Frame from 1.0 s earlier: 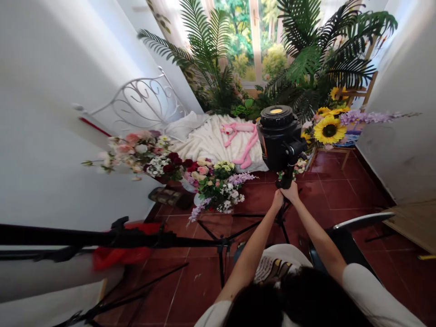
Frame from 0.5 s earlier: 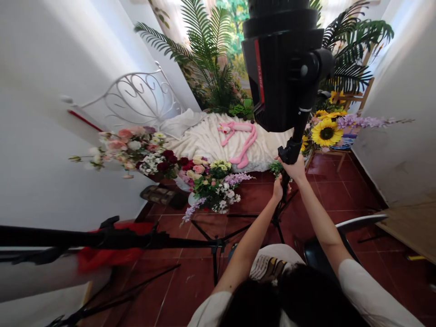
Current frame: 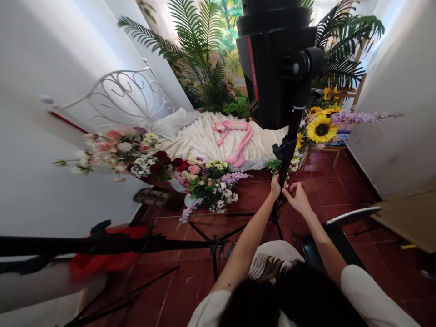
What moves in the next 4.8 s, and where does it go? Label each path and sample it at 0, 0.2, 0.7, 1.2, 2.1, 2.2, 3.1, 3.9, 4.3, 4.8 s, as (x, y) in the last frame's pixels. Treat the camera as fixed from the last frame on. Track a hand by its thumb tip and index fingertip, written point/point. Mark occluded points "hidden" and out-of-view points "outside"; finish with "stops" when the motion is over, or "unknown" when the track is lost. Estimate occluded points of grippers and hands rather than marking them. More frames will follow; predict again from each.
black LED studio light on stand: (281, 80) (278, 81) (279, 81) (280, 80) (249, 202) stops
right hand: (284, 189)/(291, 189) (285, 196)/(283, 202) (283, 196)/(284, 205) (279, 201)/(284, 205) (142, 226)/(154, 229) (139, 226)/(153, 230) (137, 240)/(154, 233) (145, 239)/(131, 237) (72, 267)/(92, 244) (50, 266)/(76, 243)

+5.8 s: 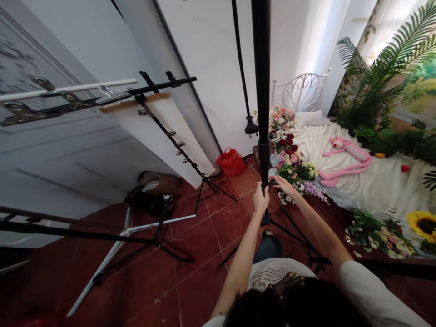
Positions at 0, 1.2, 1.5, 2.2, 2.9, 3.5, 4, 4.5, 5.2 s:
black LED studio light on stand: (405, 270) (405, 270) (405, 270) outside outside outside outside outside outside
black dome reflector lamp on stand: (262, 64) (286, 160) stops
left hand: (266, 187)/(264, 182) (301, 228)/(299, 226) (365, 253)/(367, 251) (395, 268)/(393, 268) (401, 272)/(396, 269) unknown
right hand: (274, 178)/(270, 180) (320, 232)/(317, 236) (362, 270)/(355, 269) (380, 275)/(380, 288) outside (399, 255)/(417, 258) (399, 286)/(408, 289) (384, 278)/(378, 288) (354, 261)/(360, 266)

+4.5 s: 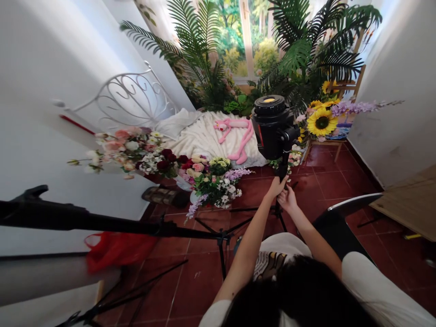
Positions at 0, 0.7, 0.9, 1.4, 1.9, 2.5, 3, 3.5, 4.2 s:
black dome reflector lamp on stand: (44, 214) (44, 214) (44, 214) hidden hidden outside hidden hidden hidden
left hand: (288, 175)/(287, 176) (259, 183)/(258, 180) (213, 197)/(214, 197) (148, 230)/(148, 227) (149, 229)/(151, 224) (150, 229)/(151, 225) (157, 226)/(148, 227) (154, 230)/(153, 226) (152, 230)/(152, 226)
right hand: (285, 184)/(286, 192) (270, 193)/(274, 192) (254, 193)/(257, 192) (171, 210)/(177, 212) (157, 218)/(157, 216) (98, 231)/(73, 209) (84, 239)/(92, 225) (139, 229)/(131, 221) (145, 222)/(150, 220)

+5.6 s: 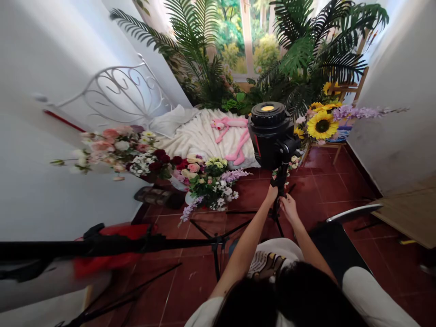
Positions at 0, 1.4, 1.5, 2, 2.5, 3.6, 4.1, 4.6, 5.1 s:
black LED studio light on stand: (274, 138) (282, 86) (282, 83) (278, 82) (292, 80) hidden hidden hidden hidden
right hand: (280, 197)/(286, 201) (284, 187)/(291, 183) (284, 195)/(288, 196) (281, 197)/(287, 203) (255, 200)/(259, 201) (139, 234)/(139, 230) (131, 248)/(119, 238) (36, 270)/(60, 253) (63, 246)/(68, 240)

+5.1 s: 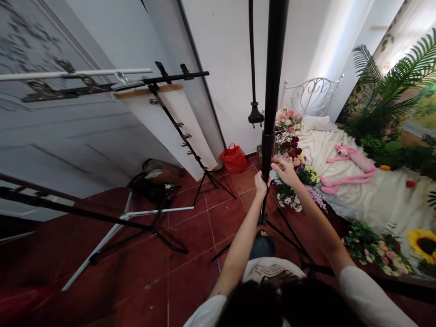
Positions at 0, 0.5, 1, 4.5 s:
black dome reflector lamp on stand: (274, 64) (274, 64) (269, 69) (265, 157)
left hand: (259, 169)/(269, 180) (259, 169)/(269, 181) (258, 187)/(261, 185) (383, 273)/(381, 280)
right hand: (271, 166)/(268, 162) (270, 178)/(273, 178) (281, 189)/(280, 193) (379, 298)/(374, 311)

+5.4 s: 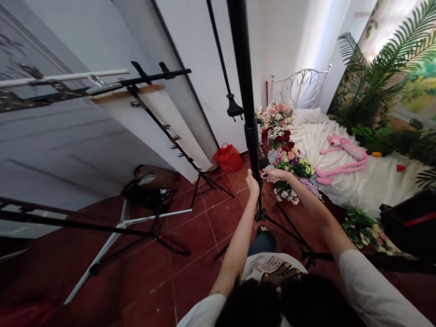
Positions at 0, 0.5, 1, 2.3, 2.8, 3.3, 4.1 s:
black LED studio light on stand: (412, 225) (412, 225) (412, 225) (412, 225) (412, 225) (412, 225) outside
black dome reflector lamp on stand: (243, 64) (245, 52) (245, 62) (223, 52) stops
left hand: (247, 168)/(259, 174) (247, 168)/(260, 176) (247, 169)/(259, 176) (250, 177)/(258, 178) (273, 202)/(275, 201) (354, 239)/(354, 244) (377, 259)/(376, 261)

